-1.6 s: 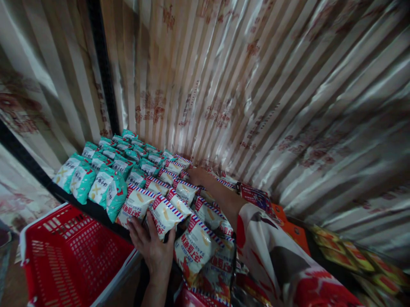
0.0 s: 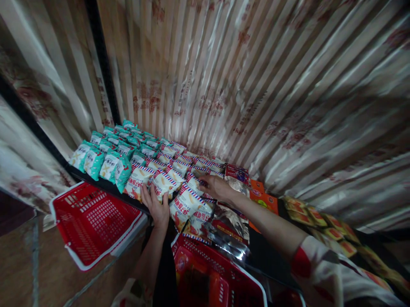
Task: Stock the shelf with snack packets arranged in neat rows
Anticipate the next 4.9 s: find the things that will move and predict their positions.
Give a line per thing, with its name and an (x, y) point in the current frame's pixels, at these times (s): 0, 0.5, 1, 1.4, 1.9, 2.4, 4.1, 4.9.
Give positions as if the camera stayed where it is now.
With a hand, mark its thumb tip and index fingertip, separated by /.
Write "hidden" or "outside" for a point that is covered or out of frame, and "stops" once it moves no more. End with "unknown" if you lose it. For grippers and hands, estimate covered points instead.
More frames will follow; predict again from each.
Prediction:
white snack bag with striped edges: (185, 205) (184, 203) (180, 197) (181, 199) (181, 198) (182, 198) (183, 198) (179, 203)
white snack bag with striped edges: (163, 185) (161, 186) (158, 186) (159, 188) (160, 187) (160, 187) (162, 188) (157, 192)
left hand: (167, 192)/(153, 183) (182, 211)/(158, 196) (181, 208)/(166, 194) (183, 209)/(168, 194) (184, 206)/(168, 191) (185, 206)/(169, 192) (184, 205)/(170, 191) (207, 242)/(203, 221)
right hand: (200, 188)/(199, 185) (197, 187)/(197, 182) (193, 182)/(194, 177) (199, 170)/(198, 166) (194, 170)/(195, 169) (203, 162)/(204, 159) (197, 152)/(199, 157) (230, 197)/(224, 190)

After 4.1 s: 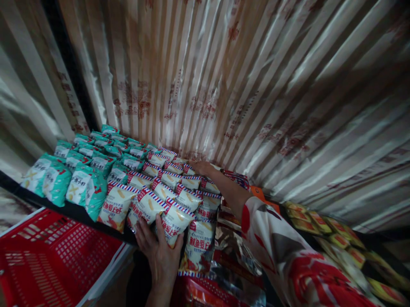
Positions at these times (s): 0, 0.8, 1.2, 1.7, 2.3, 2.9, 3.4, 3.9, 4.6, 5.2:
row of dark red and silver packets: (234, 239) (238, 239) (236, 235) (236, 234) (236, 231) (242, 237) (237, 237) (234, 231) stops
white snack bag with striped edges: (174, 222) (169, 230) stops
white snack bag with striped edges: (147, 210) (141, 217) stops
left hand: (176, 230)/(157, 217) (208, 283)/(202, 257) (209, 279)/(204, 251) (196, 269)/(201, 243) (196, 269)/(196, 244) (224, 238)/(226, 216) (240, 204)/(235, 195) (244, 208)/(239, 198) stops
right hand: (188, 160)/(191, 164) (233, 220)/(224, 208) (224, 235)/(222, 208) (228, 234)/(225, 212) (228, 234)/(225, 213) (234, 234)/(230, 215) (247, 232)/(237, 221) (263, 234)/(249, 223) (265, 221)/(246, 211) (264, 220)/(239, 211)

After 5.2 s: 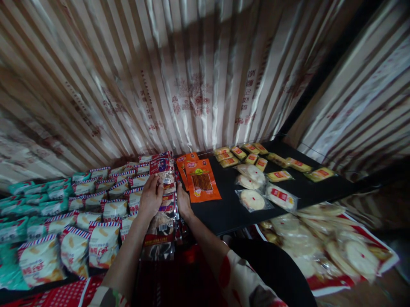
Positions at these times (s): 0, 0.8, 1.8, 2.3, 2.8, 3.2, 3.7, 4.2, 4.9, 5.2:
left hand: (161, 185)/(161, 178) (160, 184)/(160, 177) (160, 184)/(158, 177) (159, 184)/(158, 177) (158, 184)/(156, 177) (157, 183)/(156, 175) (145, 190)/(147, 183) (207, 272)/(217, 262) (214, 207)/(220, 199) (203, 189)/(201, 181)
right hand: (182, 182)/(173, 184) (181, 182)/(170, 186) (176, 172)/(174, 171) (175, 170)/(168, 172) (183, 177)/(177, 173) (190, 194)/(183, 188) (190, 205)/(182, 198) (209, 194)/(207, 185) (215, 185)/(215, 176) (222, 180)/(216, 177)

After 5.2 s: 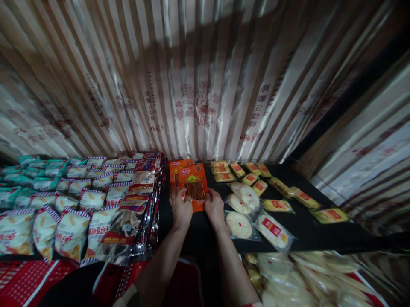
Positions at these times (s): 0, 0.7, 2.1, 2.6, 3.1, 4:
orange snack packet: (193, 187) (204, 177) (189, 188) stops
left hand: (186, 198)/(187, 190) (185, 190)/(182, 183) (202, 226)/(201, 207) unknown
right hand: (209, 194)/(205, 190) (219, 185)/(217, 180) (200, 189)/(200, 185) unknown

